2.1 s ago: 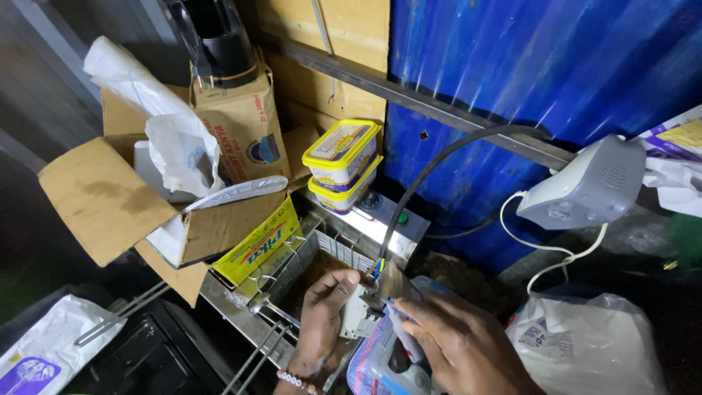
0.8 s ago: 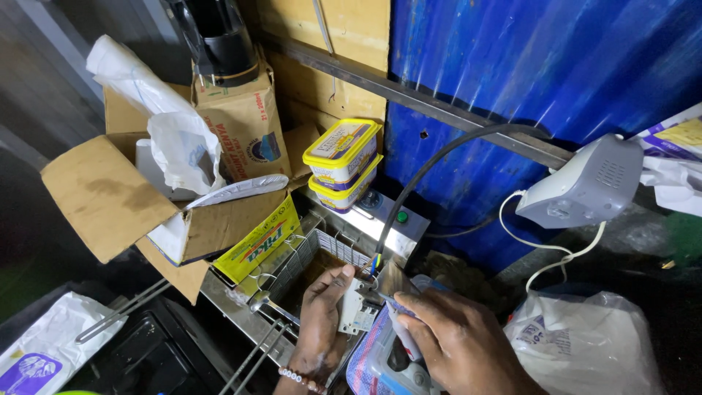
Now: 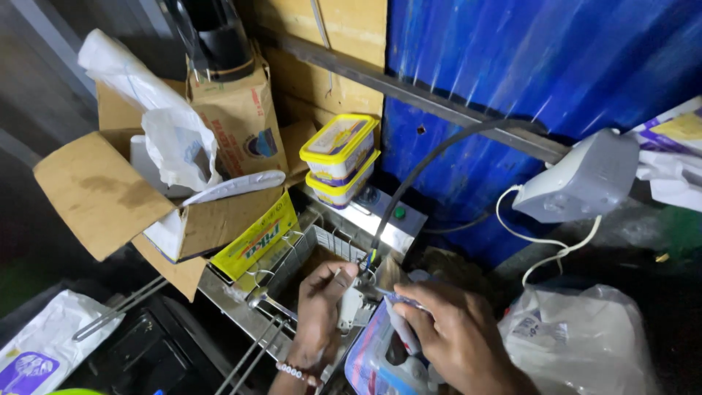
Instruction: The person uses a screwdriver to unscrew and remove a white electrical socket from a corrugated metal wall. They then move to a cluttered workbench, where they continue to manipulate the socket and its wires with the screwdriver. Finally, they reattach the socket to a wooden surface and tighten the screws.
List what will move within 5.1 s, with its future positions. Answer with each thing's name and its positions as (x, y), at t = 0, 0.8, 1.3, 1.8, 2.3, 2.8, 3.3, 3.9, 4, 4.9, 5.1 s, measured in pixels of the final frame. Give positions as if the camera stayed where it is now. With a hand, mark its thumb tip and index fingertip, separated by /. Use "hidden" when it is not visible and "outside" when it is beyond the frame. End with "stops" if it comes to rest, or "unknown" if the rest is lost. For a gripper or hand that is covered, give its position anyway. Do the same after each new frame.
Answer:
clear-handled tester screwdriver: (399, 304) (402, 312) (390, 314) (391, 310) (390, 310) (386, 304) (378, 302) (385, 303) stops
left hand: (355, 273)/(356, 276) (353, 271)/(355, 270) (352, 269)/(340, 267) (356, 271)/(340, 269) (350, 266)/(341, 270) (338, 263)/(336, 277) (341, 261)/(338, 274) stops
right hand: (401, 310)/(397, 296) (398, 316)/(392, 309) (384, 326)/(382, 300) (386, 316)/(379, 304) (387, 313)/(380, 302) (387, 313)/(379, 296) (380, 310)/(374, 295) (383, 312)/(377, 299) (382, 311)/(375, 298) (379, 313)/(371, 301) (378, 315)/(373, 300)

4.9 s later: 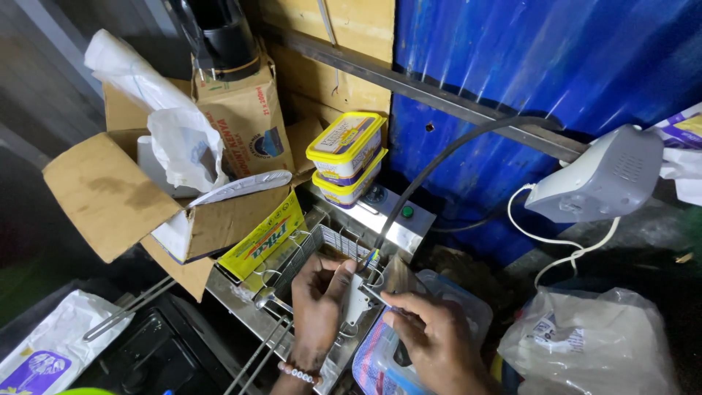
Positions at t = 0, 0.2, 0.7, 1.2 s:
white circuit breaker socket: (355, 300) (355, 301) (357, 301) (345, 281)
clear-handled tester screwdriver: (391, 305) (391, 307) (393, 307) (410, 299)
left hand: (353, 263)/(349, 271) (353, 264)/(350, 271) (350, 263)/(349, 274) (356, 295)/(338, 264)
right hand: (387, 313)/(379, 300) (387, 315)/(381, 299) (387, 312)/(381, 301) (409, 317)/(406, 302)

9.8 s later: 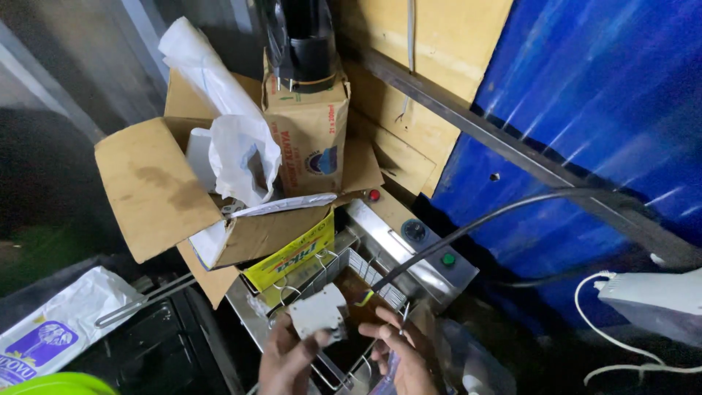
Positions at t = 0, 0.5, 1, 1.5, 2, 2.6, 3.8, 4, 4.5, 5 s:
white circuit breaker socket: (319, 314) (339, 247) (343, 248) (349, 260) (338, 293) (342, 253) (345, 267) (347, 270) stops
clear-handled tester screwdriver: (389, 368) (396, 251) (402, 275) (429, 280) (443, 338) (414, 270) (426, 277) (427, 278) (419, 287) (421, 290)
thick black power cable: (488, 217) (519, 197) (493, 205) (501, 211) (476, 234) (480, 208) (485, 215) stops
left hand: (322, 336)/(311, 303) (368, 280)/(351, 220) (379, 276)/(352, 225) (377, 293)/(346, 230) (374, 327)/(340, 269) (377, 276)/(344, 224) (381, 295)/(346, 246) (387, 296)/(352, 254) (387, 294)/(349, 244) (389, 294)/(353, 249)
right hand: (382, 327)/(378, 311) (387, 282)/(396, 225) (375, 276)/(378, 260) (419, 302)/(420, 255) (420, 342)/(427, 319) (406, 265)/(399, 263) (425, 281)/(427, 271) (424, 283)/(429, 256) (426, 284)/(425, 278) (424, 288)/(426, 282)

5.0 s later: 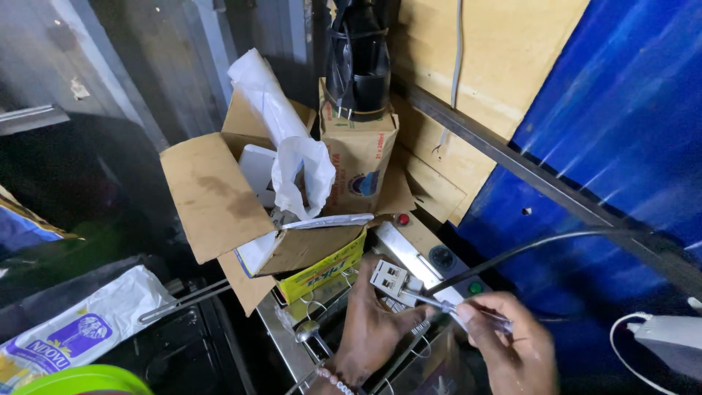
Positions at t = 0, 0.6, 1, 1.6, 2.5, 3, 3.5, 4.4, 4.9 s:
white circuit breaker socket: (396, 283) (401, 271) (406, 241) (418, 196) (429, 175) (430, 176) (431, 177) (430, 172) (432, 168)
clear-handled tester screwdriver: (461, 311) (466, 298) (487, 230) (464, 78) (457, 88) (461, 86) (465, 84) stops
thick black power cable: (532, 244) (529, 239) (552, 234) (491, 238) (488, 221) (486, 218) stops
grey electrical cable: (458, 64) (458, 64) (458, 64) (462, 28) (462, 39) (461, 35) stops
left hand: (432, 311)/(398, 266) (434, 296)/(397, 254) (424, 262)/(402, 225) (435, 207)/(417, 194) (443, 189)/(430, 168) (445, 192)/(428, 167) (444, 192)/(422, 168) (444, 188)/(426, 162) (441, 185)/(432, 164)
right hand: (465, 308)/(464, 304) (462, 301)/(465, 291) (481, 214)/(476, 210) (458, 82)/(470, 86) (453, 89)/(462, 90) (455, 85)/(463, 87) (456, 83)/(459, 86) (456, 84)/(456, 90) (458, 83)/(453, 87)

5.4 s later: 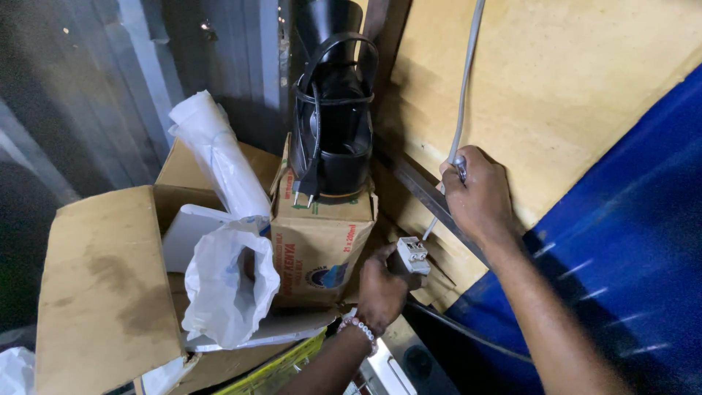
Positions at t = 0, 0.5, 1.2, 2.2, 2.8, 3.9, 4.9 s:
white circuit breaker socket: (411, 257) (409, 256) (410, 276) (416, 277) (408, 279) stops
clear-handled tester screwdriver: (460, 166) (453, 168) (449, 169) (450, 167) (507, 270) (455, 300) (454, 300)
thick black power cable: (474, 335) (466, 336) (458, 336) (467, 338) (451, 336) (519, 366) (524, 367)
left hand: (425, 282)/(417, 246) (432, 277)/(411, 252) (411, 254)/(422, 239) (416, 252)/(438, 246) (418, 236)/(424, 235) stops
right hand: (446, 166)/(451, 172) (444, 168)/(448, 175) (442, 169)/(448, 173) (444, 171)/(447, 174) (530, 239)/(499, 233) (454, 306)/(454, 292) (450, 298)/(452, 310)

